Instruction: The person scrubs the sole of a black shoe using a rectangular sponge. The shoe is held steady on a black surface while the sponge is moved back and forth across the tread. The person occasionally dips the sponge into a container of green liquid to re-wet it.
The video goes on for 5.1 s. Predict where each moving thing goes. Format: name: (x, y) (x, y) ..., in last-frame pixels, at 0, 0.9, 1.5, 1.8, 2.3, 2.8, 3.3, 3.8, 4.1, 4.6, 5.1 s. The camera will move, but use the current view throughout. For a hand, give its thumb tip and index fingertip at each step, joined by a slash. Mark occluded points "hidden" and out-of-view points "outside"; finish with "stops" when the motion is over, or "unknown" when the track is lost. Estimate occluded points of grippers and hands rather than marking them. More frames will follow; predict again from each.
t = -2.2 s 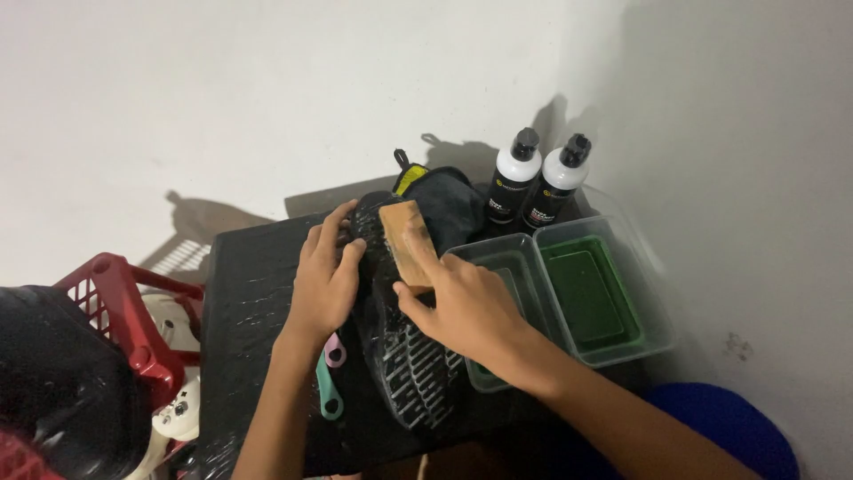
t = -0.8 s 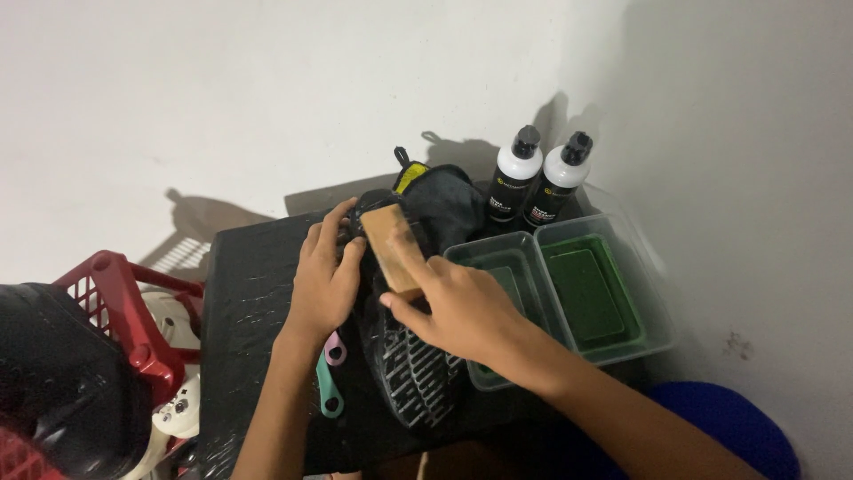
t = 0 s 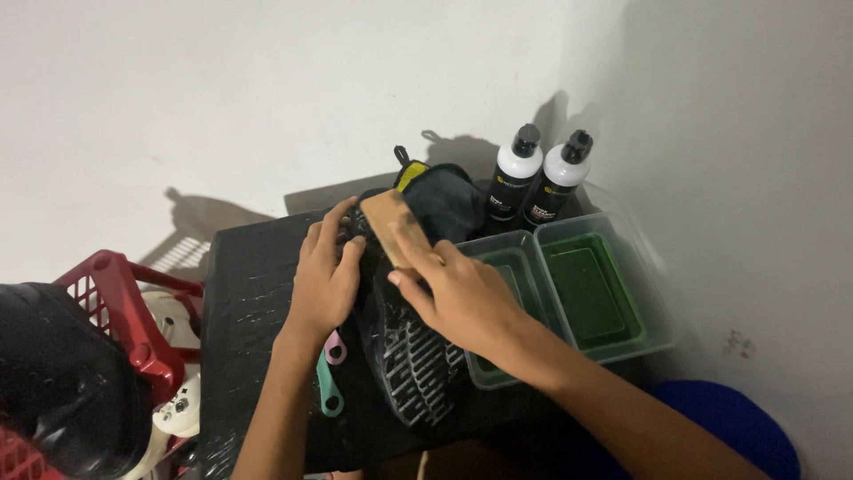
rectangular wooden scrub brush: (399, 233) (395, 233) (408, 223) (411, 221) (405, 223) (388, 229) (394, 226) (413, 224) (403, 234) (413, 238) (395, 267)
right hand: (398, 280)/(394, 228) (396, 279)/(394, 229) (404, 269)/(407, 216) (405, 264)/(411, 213) (403, 266)/(403, 214) (396, 273)/(385, 223) (398, 272)/(392, 220) (407, 265)/(409, 210) (393, 278)/(401, 221) (400, 282)/(409, 223) (392, 316)/(387, 252)

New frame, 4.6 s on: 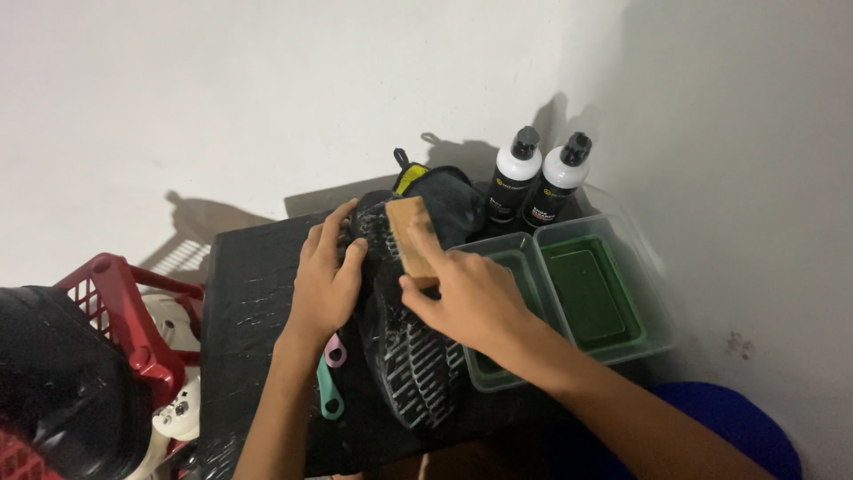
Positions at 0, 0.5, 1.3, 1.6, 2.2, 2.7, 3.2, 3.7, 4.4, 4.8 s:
rectangular wooden scrub brush: (414, 240) (397, 269) (405, 289) (401, 297) (408, 291) (415, 304) (413, 311) (413, 305) (414, 290) (411, 280)
right hand: (401, 283)/(410, 225) (393, 318)/(388, 254) (403, 336)/(399, 263) (401, 346)/(391, 278) (404, 338)/(402, 275) (410, 350)/(410, 287) (407, 359)/(406, 293) (411, 355)/(400, 285) (411, 340)/(407, 271) (407, 325)/(412, 259)

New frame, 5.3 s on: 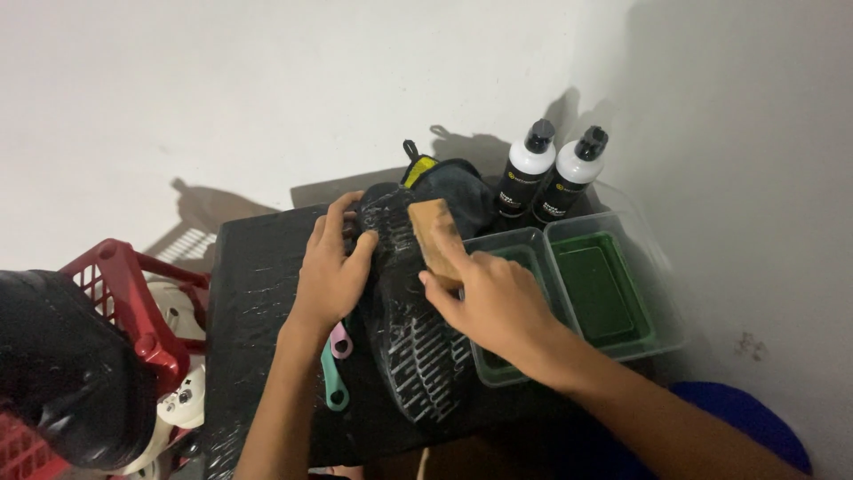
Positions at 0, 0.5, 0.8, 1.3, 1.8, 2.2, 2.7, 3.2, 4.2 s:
rectangular wooden scrub brush: (439, 243) (423, 245) (423, 245) (427, 239) (416, 224) (408, 216) (414, 199) (407, 204) (403, 213)
right hand: (423, 282)/(433, 224) (411, 290)/(418, 226) (414, 287)/(421, 227) (420, 279)/(423, 222) (418, 261)/(413, 212) (412, 257)/(407, 215) (422, 239)/(418, 196) (415, 241)/(407, 205) (414, 250)/(409, 219)

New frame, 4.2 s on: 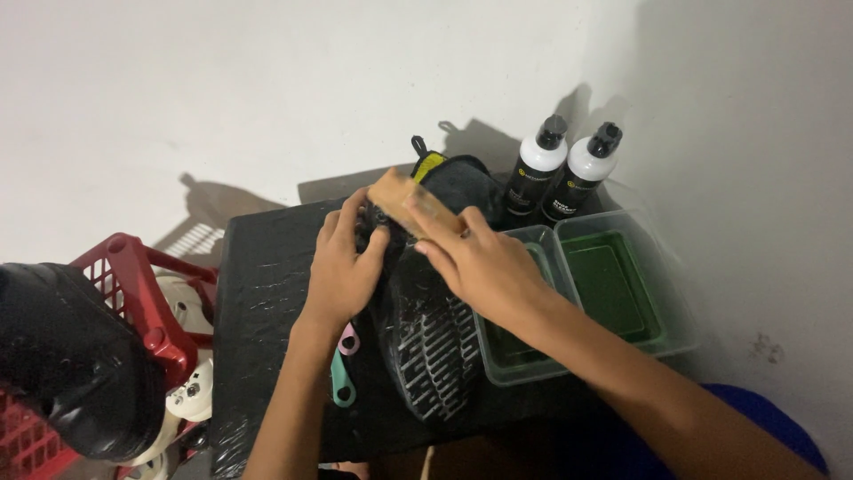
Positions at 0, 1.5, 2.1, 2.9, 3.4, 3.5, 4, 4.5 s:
rectangular wooden scrub brush: (412, 209) (431, 216) (430, 223) (423, 229) (424, 230) (428, 225) (415, 240) (425, 226)
right hand: (423, 248)/(418, 215) (428, 262)/(431, 213) (425, 266)/(430, 215) (420, 279)/(418, 219) (423, 278)/(421, 220) (426, 273)/(423, 217) (416, 287)/(411, 231) (423, 272)/(424, 215)

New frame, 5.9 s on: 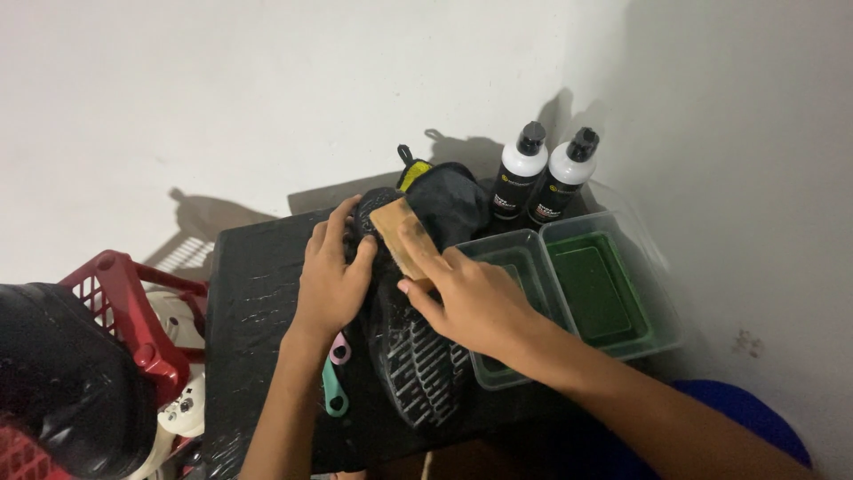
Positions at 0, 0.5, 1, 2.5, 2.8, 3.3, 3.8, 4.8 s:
rectangular wooden scrub brush: (405, 241) (408, 238) (420, 233) (415, 235) (412, 237) (417, 233) (405, 240) (413, 226)
right hand: (406, 288)/(403, 234) (409, 286)/(408, 229) (420, 276)/(416, 223) (416, 280)/(409, 223) (412, 286)/(406, 223) (414, 278)/(409, 217) (407, 288)/(400, 227) (416, 269)/(407, 217)

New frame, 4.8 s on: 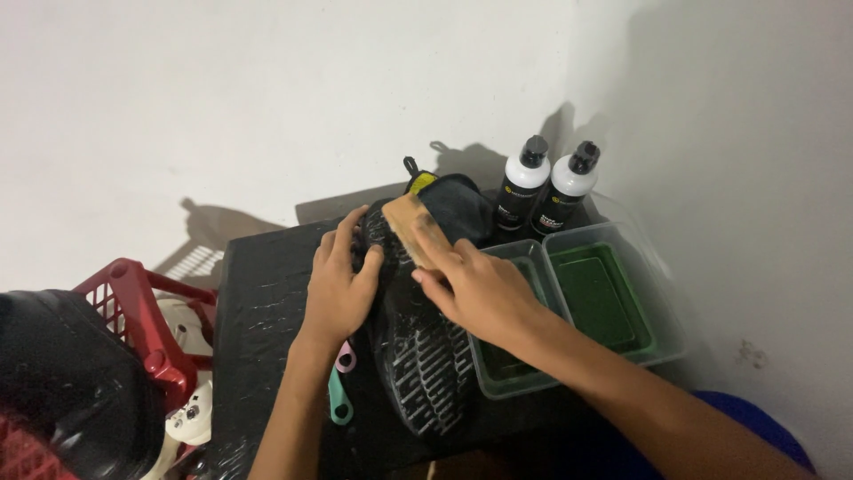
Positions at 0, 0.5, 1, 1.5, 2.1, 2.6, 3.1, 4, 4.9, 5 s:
rectangular wooden scrub brush: (417, 236) (403, 256) (415, 257) (413, 270) (424, 270) (414, 283) (420, 280) (427, 286) (417, 312) (424, 303)
left hand: (381, 247)/(367, 210) (369, 246)/(365, 211) (370, 245)/(367, 212) (375, 247)/(366, 211) (376, 248)/(366, 211) (377, 241)/(365, 211) (381, 236)/(363, 212) (366, 240)/(360, 205) stops
right hand: (420, 278)/(412, 227) (409, 304)/(396, 243) (416, 303)/(405, 242) (411, 317)/(405, 249) (414, 316)/(413, 247) (409, 331)/(403, 255) (413, 334)/(412, 257) (424, 332)/(413, 249) (424, 362)/(397, 277) (432, 348)/(408, 268)

